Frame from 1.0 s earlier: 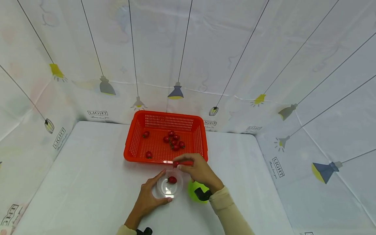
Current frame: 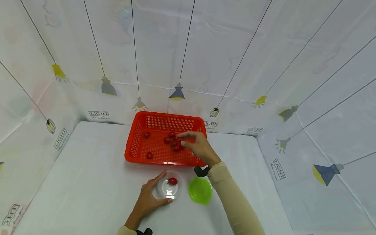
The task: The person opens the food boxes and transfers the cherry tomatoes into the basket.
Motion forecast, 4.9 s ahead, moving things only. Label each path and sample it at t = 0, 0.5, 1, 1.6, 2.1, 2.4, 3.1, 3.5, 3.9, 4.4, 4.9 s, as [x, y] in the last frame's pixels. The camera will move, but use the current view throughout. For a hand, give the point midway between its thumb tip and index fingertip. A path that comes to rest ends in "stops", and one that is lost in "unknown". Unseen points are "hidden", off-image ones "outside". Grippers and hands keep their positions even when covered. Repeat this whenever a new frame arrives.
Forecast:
red cherry tomato: [179, 141] [176, 139] [172, 137] [168, 136] [166, 136] [167, 138] [166, 142] [167, 143] [167, 144] stops
right hand: [184, 139] [181, 137] [178, 137] [173, 135] [171, 135] [172, 137] [173, 140] [172, 141] [173, 143] [174, 144] [174, 139]

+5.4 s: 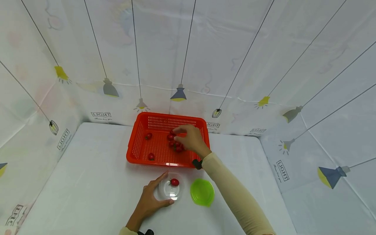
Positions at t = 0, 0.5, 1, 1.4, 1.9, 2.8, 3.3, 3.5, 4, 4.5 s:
red cherry tomato: [175, 182] [175, 182] [175, 182] [175, 182] [175, 182] [167, 187] stops
right hand: [178, 135] [186, 148] [180, 175] [179, 182] [179, 182] [174, 186] [172, 188] stops

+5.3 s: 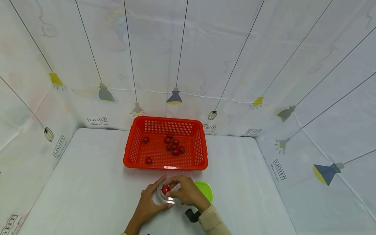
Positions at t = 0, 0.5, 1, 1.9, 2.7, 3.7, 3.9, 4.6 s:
red cherry tomato: [166, 190] [166, 187] [165, 184] [164, 178] [165, 170] [167, 154] [167, 151] [168, 143]
right hand: [170, 190] [171, 187] [170, 184] [169, 177] [169, 169] [171, 154] [172, 151] [172, 142]

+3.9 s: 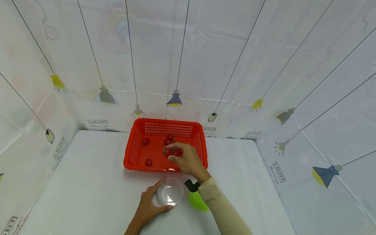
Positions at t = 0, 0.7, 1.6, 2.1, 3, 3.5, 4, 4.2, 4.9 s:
red cherry tomato: [167, 152] [168, 144] [166, 140] [165, 140] [163, 140] [162, 141] [161, 142] stops
right hand: [172, 153] [172, 144] [171, 141] [170, 140] [168, 140] [167, 140] [167, 142] stops

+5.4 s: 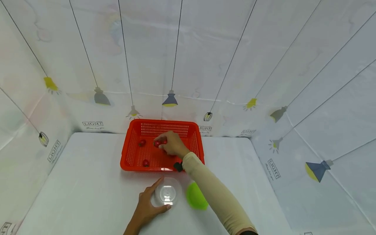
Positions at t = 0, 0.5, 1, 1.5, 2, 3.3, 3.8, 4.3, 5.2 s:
red cherry tomato: [157, 144] [158, 145] [159, 148] [160, 150] [160, 151] [162, 155] [162, 156] [165, 161] [165, 161]
left hand: [172, 189] [172, 190] [172, 189] [172, 189] [172, 189] [172, 189] [170, 188] [170, 187] [154, 181]
right hand: [163, 144] [163, 145] [164, 147] [165, 149] [167, 150] [166, 153] [167, 149] [166, 146] [169, 146]

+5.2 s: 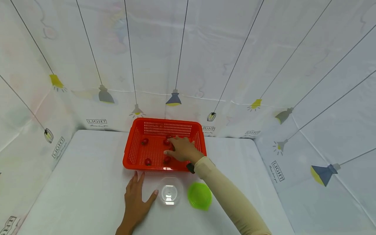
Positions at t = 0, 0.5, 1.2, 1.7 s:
left hand: [156, 180] [139, 178] [122, 171] [115, 158]

